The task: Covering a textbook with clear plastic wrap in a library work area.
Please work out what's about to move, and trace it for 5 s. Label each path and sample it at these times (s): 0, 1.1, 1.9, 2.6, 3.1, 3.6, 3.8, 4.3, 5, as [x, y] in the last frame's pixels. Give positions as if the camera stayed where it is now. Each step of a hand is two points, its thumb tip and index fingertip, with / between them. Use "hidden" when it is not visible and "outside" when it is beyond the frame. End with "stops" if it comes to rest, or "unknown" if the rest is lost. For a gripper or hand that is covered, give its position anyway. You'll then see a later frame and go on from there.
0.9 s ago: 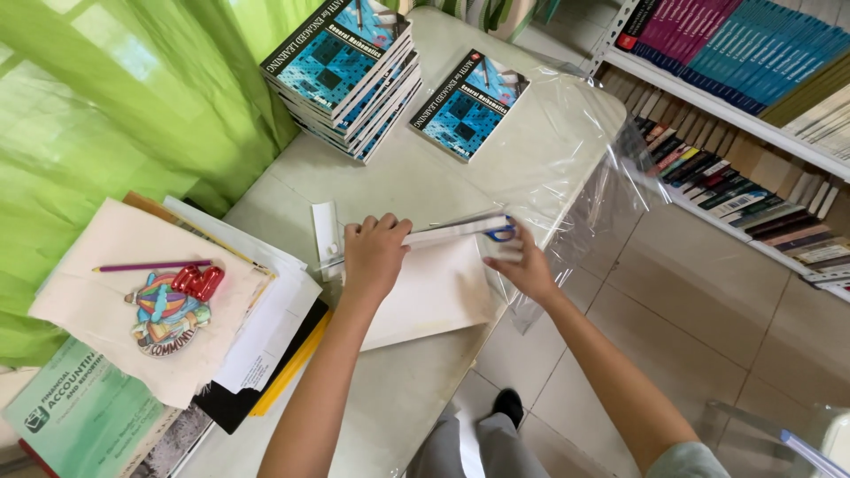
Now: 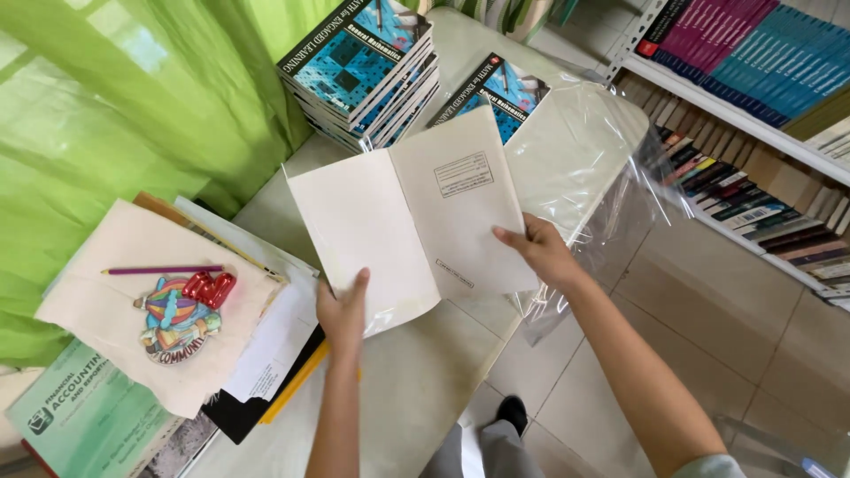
plastic-covered paperback textbook: [412, 222] [450, 273] [453, 272] [452, 273] [435, 261] [457, 265] stops
left hand: [369, 271]/[341, 270] [474, 323]/[453, 283] [480, 264]/[466, 250] [450, 247]/[453, 252] [359, 242]/[369, 248] [385, 261]/[392, 263] [386, 262]/[391, 265] [377, 254]/[368, 235] [382, 263]/[371, 232]
right hand: [496, 230]/[491, 224] [482, 292]/[494, 259] [485, 280]/[495, 256] [479, 277]/[493, 257] [510, 255]/[508, 249] [507, 250]/[520, 217] [422, 261]/[417, 243] [415, 248]/[406, 236] [381, 214]/[362, 213]

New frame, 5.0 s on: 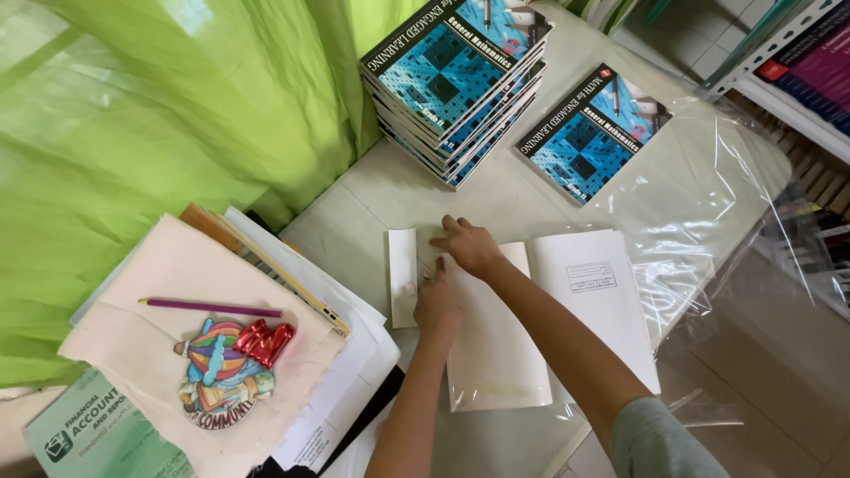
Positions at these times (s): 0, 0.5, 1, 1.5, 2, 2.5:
plastic-covered paperback textbook: [541, 321] [548, 333] stops
right hand: [453, 246]/[431, 240] [448, 256]/[448, 257] [450, 261]/[448, 260] [463, 268]/[454, 262] [465, 268]/[453, 260] [454, 259]/[452, 253]

